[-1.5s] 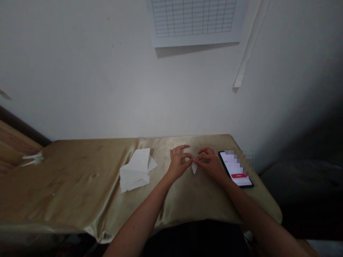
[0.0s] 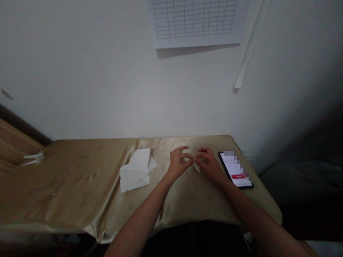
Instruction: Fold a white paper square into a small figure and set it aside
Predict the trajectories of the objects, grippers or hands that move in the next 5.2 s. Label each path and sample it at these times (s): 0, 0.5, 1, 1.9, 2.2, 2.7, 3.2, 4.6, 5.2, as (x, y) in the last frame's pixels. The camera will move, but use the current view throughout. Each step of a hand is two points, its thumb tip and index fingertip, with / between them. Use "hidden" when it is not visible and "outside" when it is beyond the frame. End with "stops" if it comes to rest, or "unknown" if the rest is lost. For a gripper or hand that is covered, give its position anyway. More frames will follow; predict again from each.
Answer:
small folded white paper figure: (196, 166) (195, 166) (196, 163) (194, 160) (194, 156) (196, 156) (197, 159) (193, 160) (193, 160)
left hand: (192, 161)/(192, 159) (192, 162)/(192, 160) (190, 158)/(192, 157) (190, 156)/(189, 157) (189, 156)/(189, 156) (189, 154)/(189, 154) (192, 158)/(190, 159) (190, 158)/(190, 159) (188, 158)/(188, 159)
right hand: (196, 159)/(196, 159) (195, 161)/(195, 161) (196, 159)/(197, 160) (194, 162)/(196, 161) (196, 161)/(197, 161) (202, 154)/(202, 156) (200, 156)/(200, 159) (198, 158)/(198, 161) (199, 158)/(199, 161)

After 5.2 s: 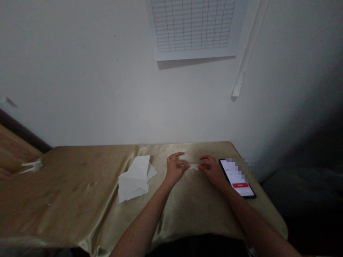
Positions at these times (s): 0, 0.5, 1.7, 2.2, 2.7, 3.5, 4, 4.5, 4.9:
small folded white paper figure: (193, 167) (194, 167) (192, 167) (192, 167) (190, 167) (205, 153) (218, 147) stops
left hand: (188, 166)/(188, 166) (188, 166)/(189, 167) (187, 166)/(188, 168) (185, 165)/(184, 165) (181, 164)/(182, 164) (185, 170)/(182, 160) stops
right hand: (199, 166)/(199, 169) (200, 166)/(200, 169) (197, 167)/(198, 169) (200, 166)/(201, 167) (200, 168)/(200, 169) (214, 154)/(213, 155) (224, 148)/(226, 150) unknown

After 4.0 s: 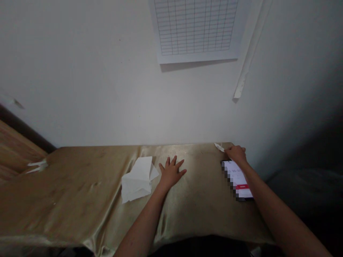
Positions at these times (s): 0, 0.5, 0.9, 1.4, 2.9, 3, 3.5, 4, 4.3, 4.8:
flat white paper square: (141, 168) (141, 168) (141, 168) (141, 168) (142, 157) (149, 154) (187, 164) (189, 164) (189, 168) (190, 169)
left hand: (185, 171)/(183, 160) (186, 170)/(183, 160) (186, 170)/(183, 159) (174, 162)/(170, 156) (146, 155)/(146, 155) (153, 153)/(154, 154) (187, 172)/(189, 172) (186, 173)/(189, 170) (190, 175)/(191, 172) (188, 173)/(185, 162)

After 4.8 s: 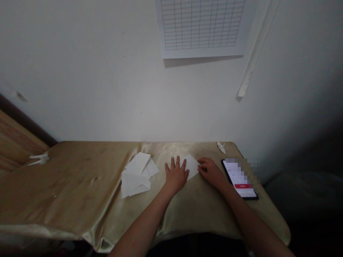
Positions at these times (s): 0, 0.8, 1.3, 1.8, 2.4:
left hand: (188, 171)/(185, 160) (191, 166)/(187, 157) (193, 170)/(195, 161) (193, 170)/(188, 158) (194, 175)/(194, 166)
right hand: (199, 168)/(197, 169) (199, 170)/(195, 160) (198, 170)/(193, 161) (203, 168)/(201, 158) (201, 170)/(196, 166)

